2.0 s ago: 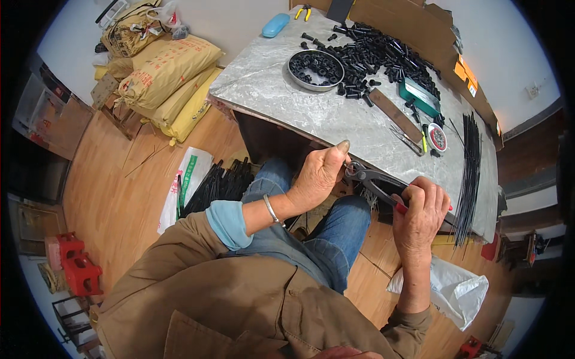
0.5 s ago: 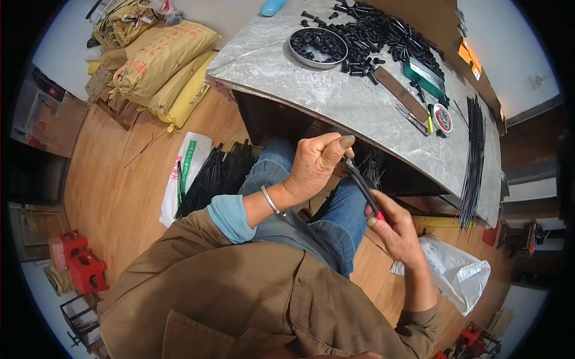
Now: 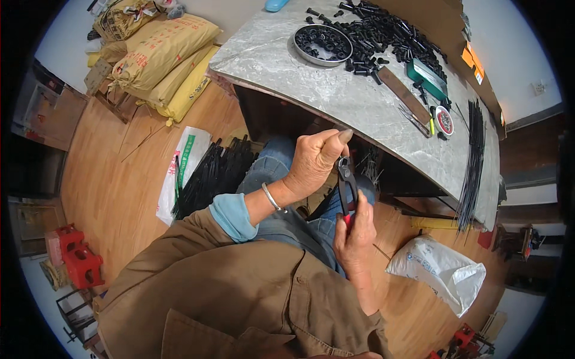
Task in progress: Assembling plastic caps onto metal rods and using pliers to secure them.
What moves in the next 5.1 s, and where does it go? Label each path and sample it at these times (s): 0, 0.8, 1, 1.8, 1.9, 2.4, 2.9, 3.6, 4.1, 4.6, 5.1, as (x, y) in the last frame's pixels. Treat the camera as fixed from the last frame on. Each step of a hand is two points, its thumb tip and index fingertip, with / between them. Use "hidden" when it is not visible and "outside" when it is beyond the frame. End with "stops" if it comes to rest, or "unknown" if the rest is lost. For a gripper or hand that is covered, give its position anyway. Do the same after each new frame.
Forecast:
red-handled pincer pliers: (348, 193) (352, 195) (353, 195) (358, 219) (358, 215) (364, 227) (357, 207) (356, 206) (419, 144) (439, 109) (459, 109)
black rod bundle with plastic cap: (341, 159) (335, 159) (337, 161) (350, 175) (349, 172) (354, 187) (347, 171) (347, 171) (338, 148) (338, 136) (343, 141)
left hand: (347, 134)/(342, 156) (342, 129)/(344, 171) (344, 130)/(346, 173) (358, 155)/(353, 183) (356, 149)/(352, 178) (364, 166)/(355, 189) (355, 147)/(352, 176) (358, 144)/(349, 180) (342, 120)/(353, 154) (341, 108)/(354, 147) (345, 113)/(361, 151)
right hand: (348, 218)/(363, 189) (357, 217)/(349, 211) (360, 217)/(355, 209) (361, 257)/(356, 256) (353, 254)/(353, 245) (367, 258)/(360, 254) (354, 226)/(345, 225) (352, 223)/(348, 236) (425, 156)/(428, 152) (442, 117)/(447, 119) (451, 115)/(453, 123)

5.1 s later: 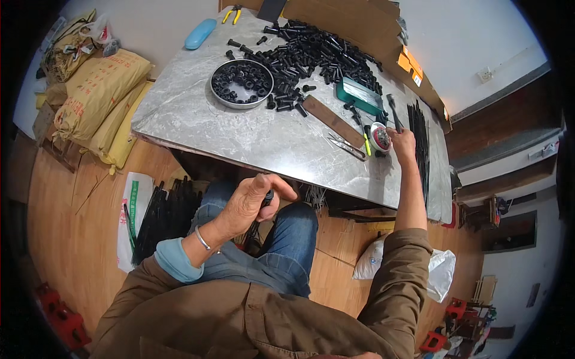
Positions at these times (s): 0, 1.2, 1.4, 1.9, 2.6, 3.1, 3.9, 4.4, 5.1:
red-handled pincer pliers: (396, 119) (282, 192) (285, 190) (284, 195) (284, 197) (284, 204) (256, 257) (276, 265) (285, 268)
black rod bundle with plastic cap: (267, 197) (250, 200) (252, 200) (254, 202) (256, 203) (246, 203) (231, 203) (248, 220) (253, 218)
left hand: (262, 174)/(289, 199) (238, 197)/(265, 180) (239, 196)/(267, 182) (243, 200)/(267, 185) (245, 200)/(269, 184) (247, 205)/(266, 187) (214, 175)/(251, 211) (239, 196)/(259, 224) (247, 193)/(261, 223)
right hand: (388, 127)/(391, 134) (264, 190)/(261, 199) (268, 187)/(261, 191) (267, 191)/(263, 197) (266, 193)/(262, 198) (266, 200)/(263, 198) (264, 271)/(252, 247) (274, 274)/(268, 268) (283, 273)/(275, 265)

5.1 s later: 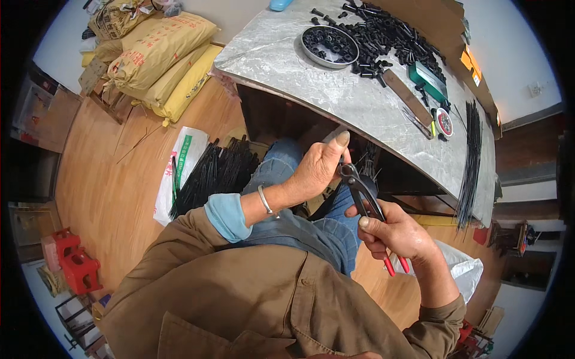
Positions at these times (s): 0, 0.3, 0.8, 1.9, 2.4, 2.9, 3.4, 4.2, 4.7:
red-handled pincer pliers: (370, 211) (367, 176) (412, 137) (416, 143) stops
black rod bundle with plastic cap: (341, 162) (342, 150) (215, 145) hidden hidden hidden hidden hidden hidden
bunch of thin black metal rods: hidden hidden hidden (490, 156) (490, 164) (515, 141) (513, 92) (468, 14) (433, 65)
left hand: (343, 135)/(343, 172) (346, 126)/(350, 147) (214, 72)/(221, 71) (223, 171)/(222, 167) (251, 160)/(250, 160) (269, 162)/(269, 159) (506, 163)/(497, 176) (501, 40)/(485, 48) outside/(449, 14)
right hand: (360, 222)/(349, 215) (357, 194)/(360, 179) (400, 146)/(413, 142) (487, 165)/(491, 168) (489, 163)/(491, 165) (518, 150)/(517, 151) (517, 121)/(524, 122) (417, 57)/(411, 58) (421, 100)/(407, 92)

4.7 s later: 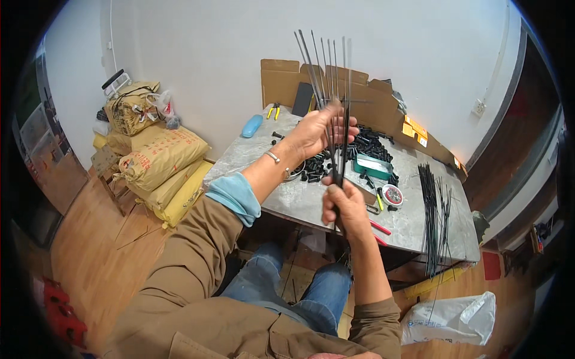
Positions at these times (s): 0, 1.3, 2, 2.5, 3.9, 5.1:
bunch of thin black metal rods: (338, 157) (376, 180) (381, 178) (363, 165) (361, 170) (343, 198)
left hand: (332, 96)/(346, 111) (367, 125)/(371, 136) (376, 128)/(383, 136) (372, 126)/(378, 132) (371, 177)/(379, 179) (341, 223)/(346, 225)
right hand: (331, 186)/(325, 184) (380, 194)/(375, 202) (391, 186)/(387, 190) (396, 197)/(386, 199) (358, 185)/(358, 164) (361, 156)/(350, 155)

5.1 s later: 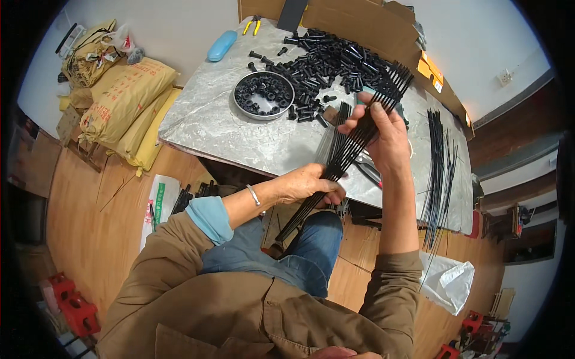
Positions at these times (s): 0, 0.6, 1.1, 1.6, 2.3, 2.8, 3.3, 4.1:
bunch of thin black metal rods: (346, 154) (342, 168) (345, 160) (344, 157) (340, 165) (341, 165) (344, 171) (348, 173)
left hand: (339, 186)/(343, 183) (322, 181)/(339, 124) (370, 152)/(372, 152) (369, 152)/(377, 148) (368, 147)/(377, 145) (371, 149)/(381, 147) (377, 158)/(386, 156) (380, 165)/(392, 159)
right hand: (379, 103)/(363, 96) (347, 153)/(334, 147) (374, 116)/(369, 114) (380, 99)/(381, 99) (405, 163)/(400, 146) (406, 163)/(400, 145) (421, 154)/(416, 146) (408, 157)/(410, 151)

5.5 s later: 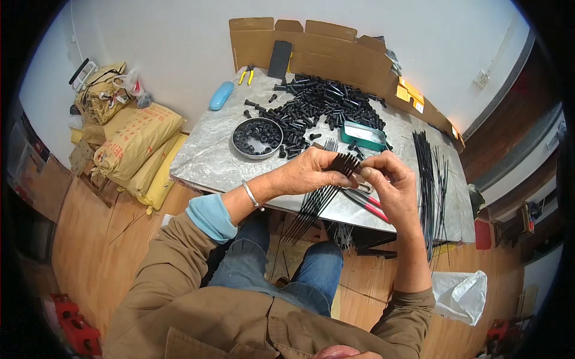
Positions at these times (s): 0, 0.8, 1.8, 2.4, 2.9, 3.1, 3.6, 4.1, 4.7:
bunch of thin black metal rods: (323, 192) (328, 192) (321, 186) (321, 189) (319, 187) (322, 188) (324, 188) (334, 191) (339, 194)
thin silver wire: (358, 163) (348, 157) (343, 149) (344, 150) (343, 146) (344, 147) (340, 154) hidden hidden
left hand: (349, 182)/(358, 178) (348, 177)/(358, 175) (345, 173)/(355, 172) (345, 179)/(356, 175) (345, 177)/(353, 178) (347, 179)/(355, 180) (332, 206)/(337, 186) (318, 226)/(330, 185) (320, 224)/(329, 182)
right hand: (364, 171)/(364, 169) (371, 166)/(361, 150) (365, 161)/(353, 145) (354, 158)/(353, 150) (354, 152)/(358, 149) (353, 153)/(356, 148) (335, 143)/(345, 142) (361, 118)/(354, 119) (342, 138)/(343, 138)

